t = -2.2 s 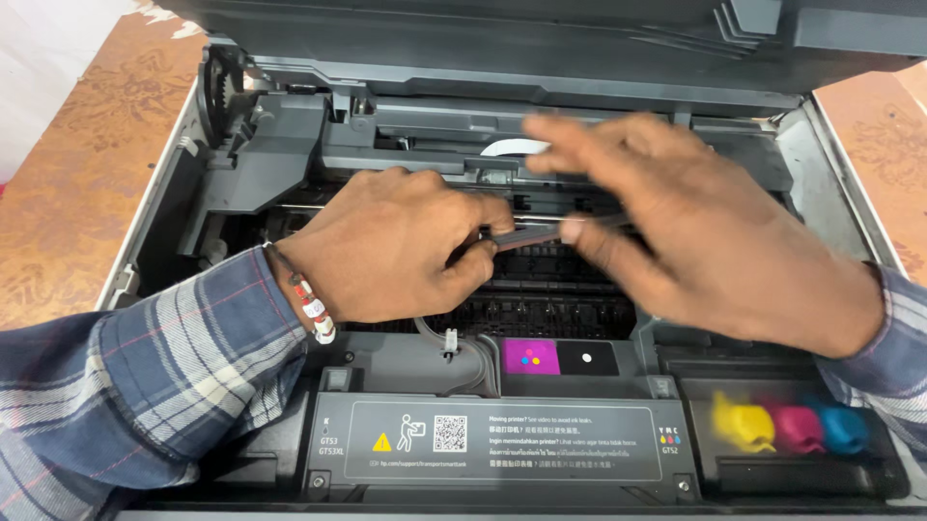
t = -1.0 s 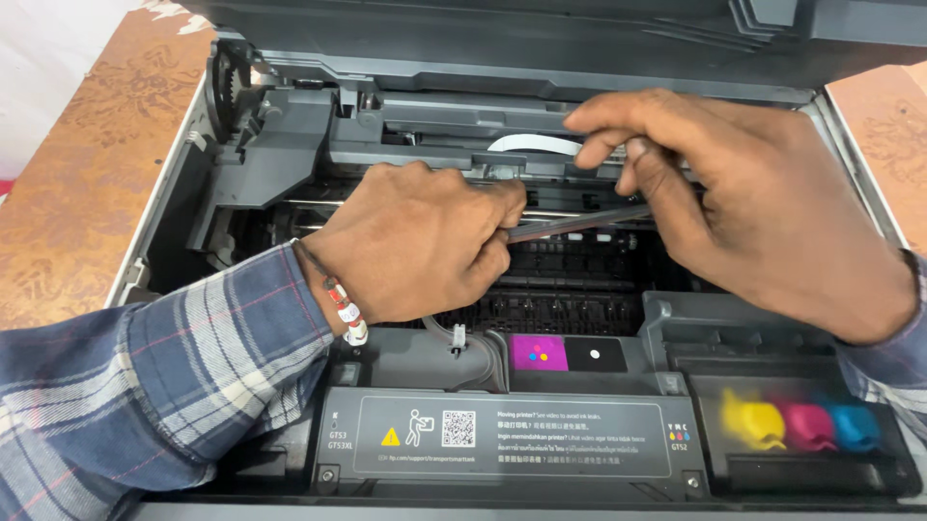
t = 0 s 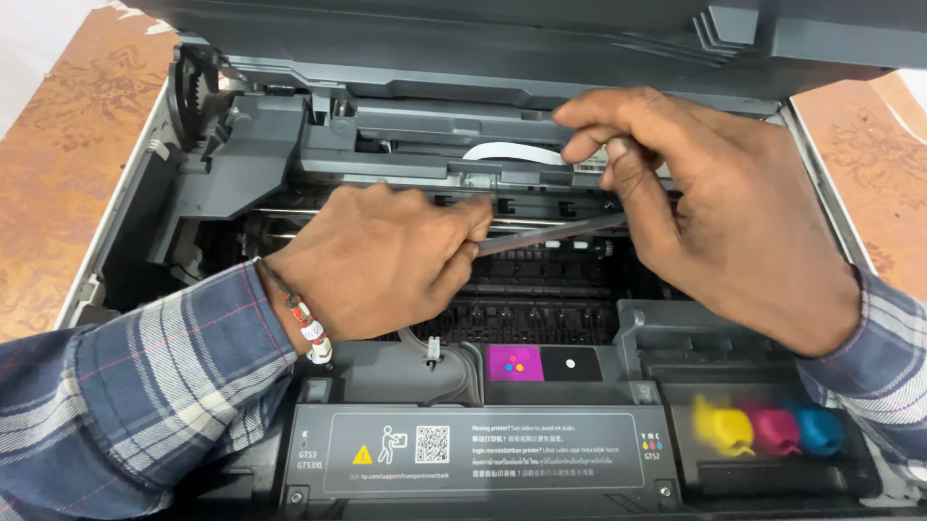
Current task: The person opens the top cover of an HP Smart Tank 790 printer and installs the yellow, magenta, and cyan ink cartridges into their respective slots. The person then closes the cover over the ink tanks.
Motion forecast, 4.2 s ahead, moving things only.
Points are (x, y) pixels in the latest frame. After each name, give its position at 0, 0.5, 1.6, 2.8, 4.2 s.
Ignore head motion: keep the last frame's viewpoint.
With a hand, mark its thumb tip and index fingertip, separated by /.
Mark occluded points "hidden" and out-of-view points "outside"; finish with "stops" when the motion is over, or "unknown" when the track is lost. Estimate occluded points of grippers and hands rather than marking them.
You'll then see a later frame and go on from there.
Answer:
smoky translucent ink tank cover: (759, 431) (759, 431) (759, 431) (759, 431) (755, 413)
left hand: (462, 252)/(469, 230) (479, 253)/(476, 242) (464, 256)/(450, 247) (462, 246)/(464, 231) (644, 500)/(675, 326)
right hand: (614, 155)/(571, 109) (633, 177)/(596, 131) (675, 239)/(684, 195) (668, 263)/(684, 215) (786, 453)/(730, 367)

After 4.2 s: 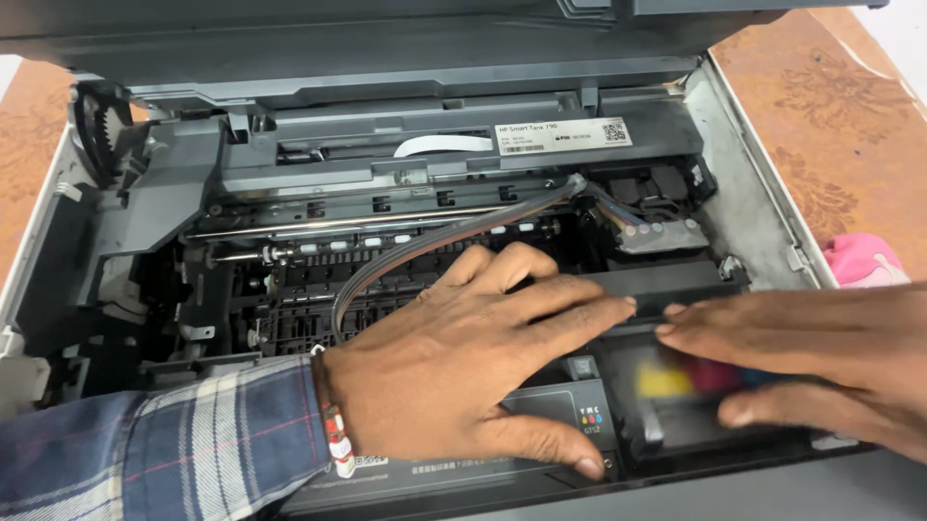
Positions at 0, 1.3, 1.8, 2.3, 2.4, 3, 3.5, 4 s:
smoky translucent ink tank cover: (698, 384) (667, 248) (698, 234) stops
yellow ink tank cap: (662, 381) (662, 381) (662, 381) (696, 390) (700, 385) (647, 309) (643, 313) (636, 314)
magenta ink tank cap: (713, 376) (713, 376) (713, 376) (729, 383) (736, 375) (728, 344) (717, 299) (705, 295)
left hand: (585, 488)/(612, 304) (649, 435)/(635, 365) (697, 460)/(648, 348) (696, 444)/(630, 387) (688, 344)/(633, 368) (678, 340)/(746, 267) (658, 374)/(707, 275) (658, 374)/(695, 275)
right hand: (745, 416)/(683, 336) (726, 253)/(734, 219) (744, 445)/(687, 341) (740, 424)/(690, 357) (738, 410)/(688, 332) (755, 424)/(722, 312) (785, 445)/(726, 304) (767, 437)/(707, 312)

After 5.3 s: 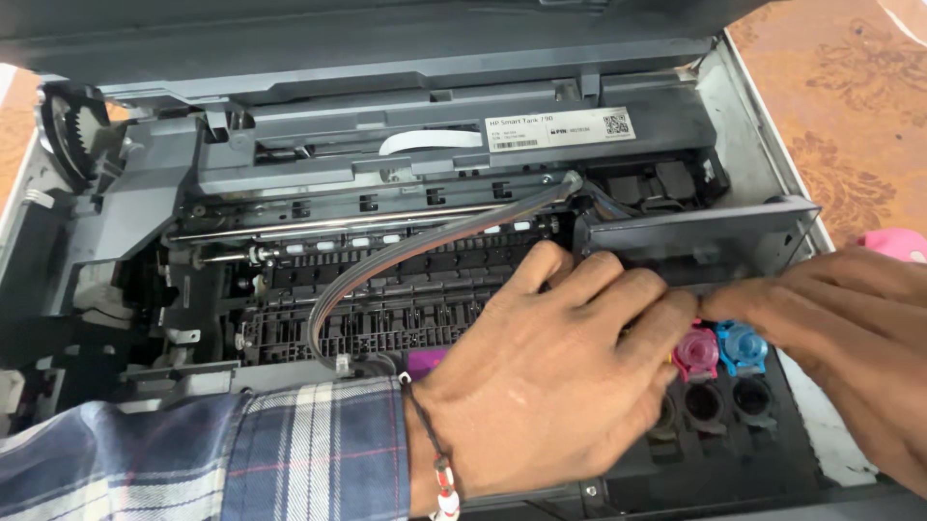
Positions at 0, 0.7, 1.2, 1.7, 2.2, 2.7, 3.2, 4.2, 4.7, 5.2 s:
yellow ink tank cap: hidden (672, 347) (689, 350) (701, 352) (677, 350) (674, 358) (684, 369) (708, 353) (719, 356) (749, 355)
magenta ink tank cap: (697, 352) (708, 341) (710, 343) (722, 345) (708, 338) (702, 349) (706, 352) (726, 349) (736, 349) (777, 350)
cyan ink tank cap: (742, 346) (749, 342) (742, 350) (758, 350) (749, 343) (740, 366) hidden hidden hidden hidden
left hand: (661, 384)/(686, 295) (632, 359)/(693, 271) (657, 340)/(703, 257) (629, 362)/(735, 242) (625, 362)/(704, 249) (639, 379)/(685, 265) (660, 369)/(693, 271) (668, 370)/(690, 275) (673, 374)/(694, 279) (685, 379)/(720, 270)
right hand: (782, 354)/(720, 287) (775, 354)/(706, 300) (773, 356)/(689, 301) (786, 371)/(689, 286) (717, 318)/(731, 285) (709, 346)/(719, 297) (706, 349)/(717, 295) (714, 345)/(722, 319) (752, 364)/(723, 305) (748, 363)/(712, 304)

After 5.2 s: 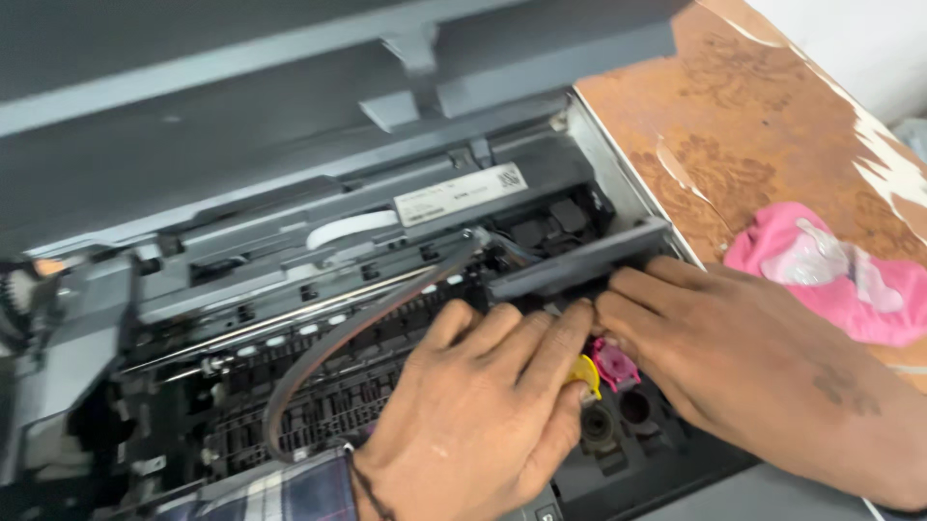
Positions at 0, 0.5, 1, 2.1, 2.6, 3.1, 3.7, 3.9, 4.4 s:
yellow ink tank cap: (584, 376) (573, 386) (565, 388) (576, 389) (547, 378) (575, 398) (572, 400) (571, 402) (565, 394)
magenta ink tank cap: (616, 363) (616, 364) (616, 365) (615, 364) (598, 342) (614, 378) (611, 385) (621, 384) (609, 376)
cyan ink tank cap: hidden (650, 357) (649, 360) (642, 342) stops
left hand: (575, 398)/(579, 300) (529, 394)/(573, 304) (524, 409)/(573, 317) (563, 432)/(576, 341) (547, 409)/(605, 346) (554, 420)/(595, 325) (559, 472)/(589, 347) (558, 475)/(593, 342) (555, 438)/(582, 331)
right hand: (648, 364)/(607, 320) (690, 365)/(625, 326) (674, 367)/(616, 331) (620, 375)/(623, 328) (626, 367)/(618, 319) (626, 361)/(613, 310) (612, 366)/(618, 328) (626, 362)/(623, 326) (615, 351)/(594, 295)

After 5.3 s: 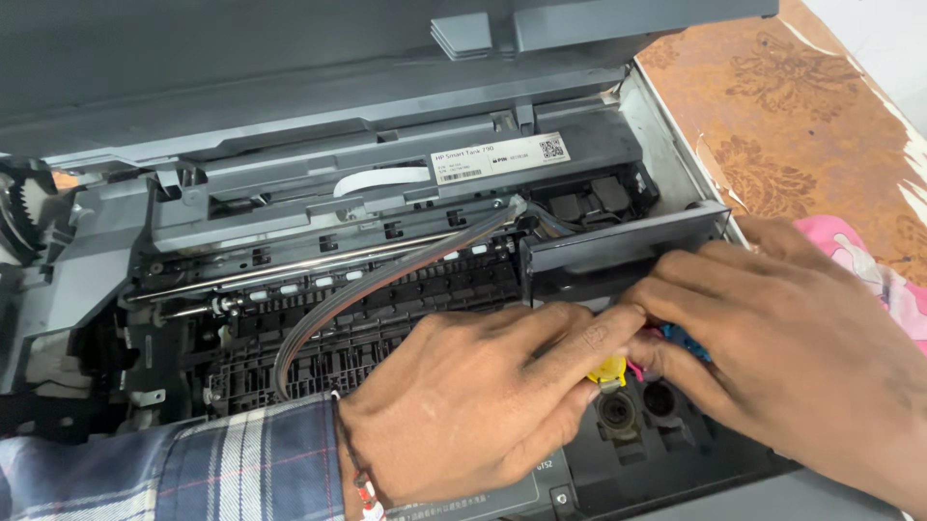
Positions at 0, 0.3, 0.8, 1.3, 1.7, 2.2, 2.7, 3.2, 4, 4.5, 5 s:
yellow ink tank cap: (608, 369) (614, 376) (614, 386) (622, 398) (609, 369) (621, 392) (609, 362) (617, 372) (616, 374) (608, 376) (606, 373)
magenta ink tank cap: (642, 359) (640, 373) (650, 378) (660, 383) (645, 333) (644, 343) (643, 353) (645, 363) (640, 365) (646, 368) (651, 357)
cyan ink tank cap: (685, 343) (702, 342) (690, 344) (698, 344) (687, 344) (694, 348) hidden hidden hidden hidden (682, 371)
left hand: (577, 405)/(637, 303) (580, 405)/(649, 314) (569, 423)/(646, 320) (582, 406)/(639, 272) (577, 403)/(626, 266) (582, 404)/(635, 270) (579, 399)/(634, 279) (574, 402)/(649, 324) (583, 403)/(639, 316) (580, 409)/(639, 315) (577, 405)/(638, 298)
right hand: (643, 357)/(645, 310) (656, 364)/(673, 320) (641, 365)/(628, 330) (630, 368)/(620, 337) (630, 364)/(625, 322) (629, 369)/(626, 331) (667, 336)/(650, 280) (667, 337)/(639, 293) (650, 348)/(654, 319) (650, 348)/(653, 312) (664, 327)/(623, 278)

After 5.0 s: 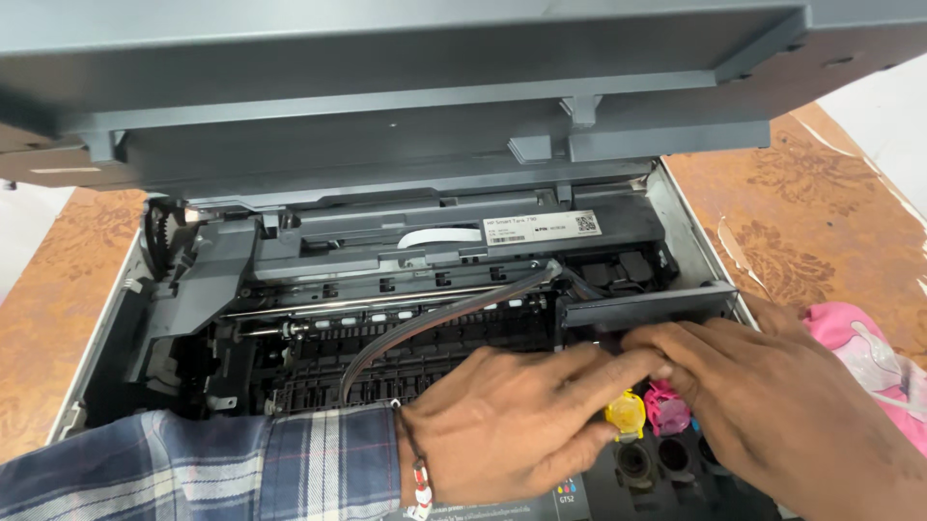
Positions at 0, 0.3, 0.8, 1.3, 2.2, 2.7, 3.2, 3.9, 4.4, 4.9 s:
yellow ink tank cap: (626, 412) (633, 421) (627, 409) (635, 424) (636, 429) (627, 414) (619, 414) (631, 419) (628, 423) (622, 420)
cyan ink tank cap: (697, 424) (695, 418) (691, 407) hidden hidden hidden (725, 403) (703, 409) (688, 413) (692, 414)
left hand: (598, 439)/(656, 349) (584, 423)/(677, 357) (590, 423)/(663, 352) (581, 426)/(670, 375) (571, 417)/(646, 378) (579, 424)/(636, 346) (599, 423)/(608, 388) (598, 445)/(651, 420) (591, 434)/(637, 398) (594, 449)/(656, 439)
right hand: (682, 381)/(645, 332) (694, 382)/(654, 335) (677, 369)/(652, 328) (672, 377)/(675, 370) (661, 401)/(655, 374) (676, 382)/(663, 359) (652, 392)/(691, 389) (663, 390)/(656, 372) (675, 384)/(654, 365) (692, 391)/(644, 348)

